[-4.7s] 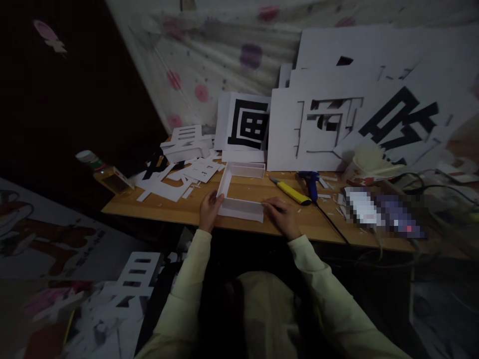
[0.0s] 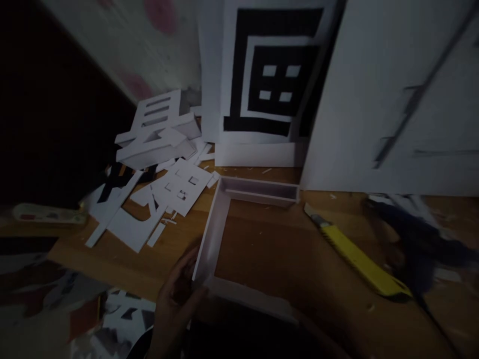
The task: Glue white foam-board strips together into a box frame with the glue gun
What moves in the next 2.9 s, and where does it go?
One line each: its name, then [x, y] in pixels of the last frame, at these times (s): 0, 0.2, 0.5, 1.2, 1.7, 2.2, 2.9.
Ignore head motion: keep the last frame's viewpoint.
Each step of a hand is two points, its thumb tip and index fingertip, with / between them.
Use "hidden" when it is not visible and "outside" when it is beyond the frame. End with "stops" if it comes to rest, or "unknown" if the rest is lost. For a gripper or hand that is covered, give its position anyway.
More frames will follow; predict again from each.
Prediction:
white foam-board strip: [251, 300] [249, 297] [244, 299] [259, 321] [256, 313] [247, 303] [257, 328]
left hand: [204, 279]/[197, 250] [205, 277]/[197, 246] [204, 281]/[198, 243] [251, 326]/[261, 305] [249, 312]/[246, 315] [250, 309]/[249, 301] [264, 335]/[253, 328]

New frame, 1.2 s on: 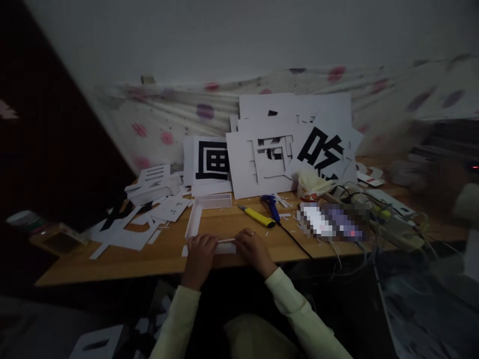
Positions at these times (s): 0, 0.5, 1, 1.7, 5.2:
white foam-board strip: [220, 245] [217, 238] [213, 238] [218, 240] hidden
blue hot glue gun: [270, 204] [270, 204] [270, 204] [270, 204] [315, 223]
right hand: [235, 240]/[233, 240] [248, 238]/[246, 238] [249, 239]/[246, 240] [249, 242]/[246, 243] [310, 212]/[304, 224]

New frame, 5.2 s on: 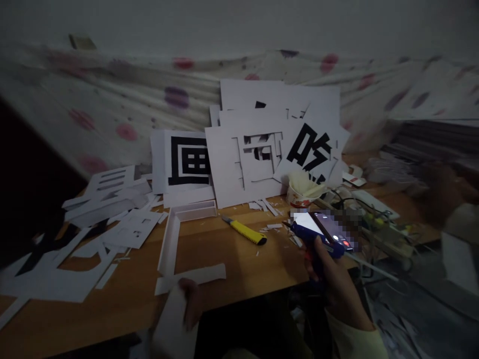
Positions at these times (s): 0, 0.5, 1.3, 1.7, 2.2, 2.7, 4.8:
white foam-board strip: hidden [261, 239] [283, 258] [282, 258] [265, 242] [298, 323] [293, 332]
blue hot glue gun: [316, 244] [338, 243] [320, 246] [318, 249] [316, 252] [292, 251] [283, 264]
right hand: [314, 236]/[304, 246] [338, 234]/[320, 248] [312, 244]/[311, 249] [308, 248]/[306, 246] [306, 250]/[304, 247] [289, 265]/[282, 245] unknown

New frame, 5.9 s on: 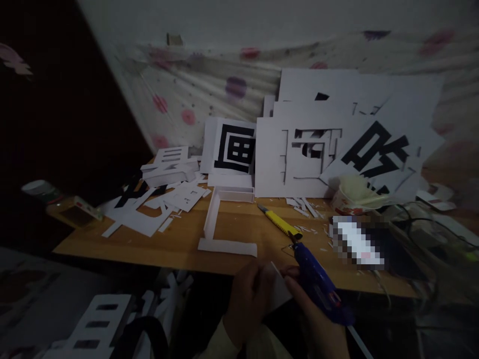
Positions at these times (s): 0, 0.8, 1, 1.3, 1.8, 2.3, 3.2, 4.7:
white foam-board strip: [275, 289] [263, 292] [264, 292] [263, 291] [260, 292] [262, 287] [258, 283] [243, 276]
blue hot glue gun: [318, 284] [319, 287] [319, 288] [319, 289] [318, 297] [321, 300] [319, 303] [313, 311]
left hand: [267, 267]/[270, 279] [257, 270]/[256, 264] [257, 272]/[256, 263] [257, 271]/[254, 263] [253, 272]/[250, 262] [255, 269]/[251, 260] [251, 268]/[245, 259] [235, 263]/[232, 256]

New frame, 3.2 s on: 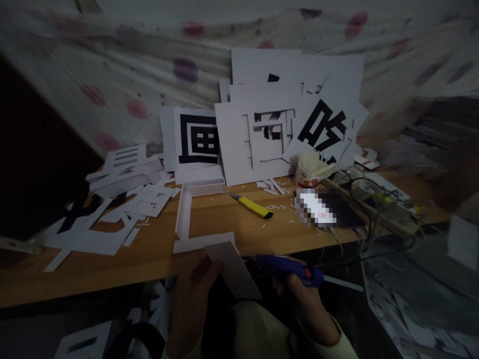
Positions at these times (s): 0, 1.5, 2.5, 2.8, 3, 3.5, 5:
white foam-board strip: [233, 270] [216, 268] [215, 269] [212, 269] [208, 269] [202, 269] [181, 270]
blue hot glue gun: [288, 270] [285, 278] [283, 280] [283, 280] [283, 281] [282, 284] [278, 285]
left hand: [224, 258]/[219, 251] [206, 259]/[204, 252] [199, 261]/[198, 251] [196, 262]/[196, 262] [193, 261]/[193, 267] [192, 262]/[191, 259] [176, 266]/[176, 266]
right hand: [287, 275]/[270, 265] [283, 284]/[268, 275] [279, 286]/[274, 269] [279, 287]/[272, 270] [279, 288]/[273, 271] [279, 293]/[273, 272] [275, 293]/[269, 272]

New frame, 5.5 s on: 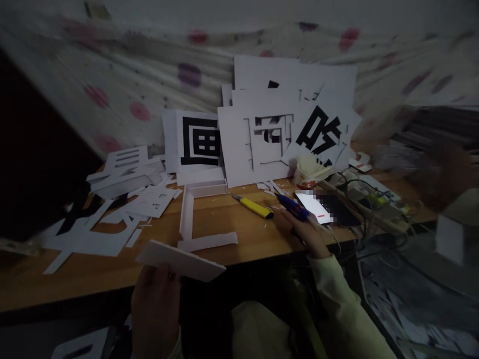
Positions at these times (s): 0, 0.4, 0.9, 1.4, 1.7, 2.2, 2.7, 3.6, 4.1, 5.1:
white foam-board strip: [203, 250] [212, 236] [223, 220] [223, 218] [187, 211] [216, 221] [213, 235] [211, 228] [211, 230] [212, 236]
blue hot glue gun: [293, 208] [291, 209] [288, 210] [284, 210] stops

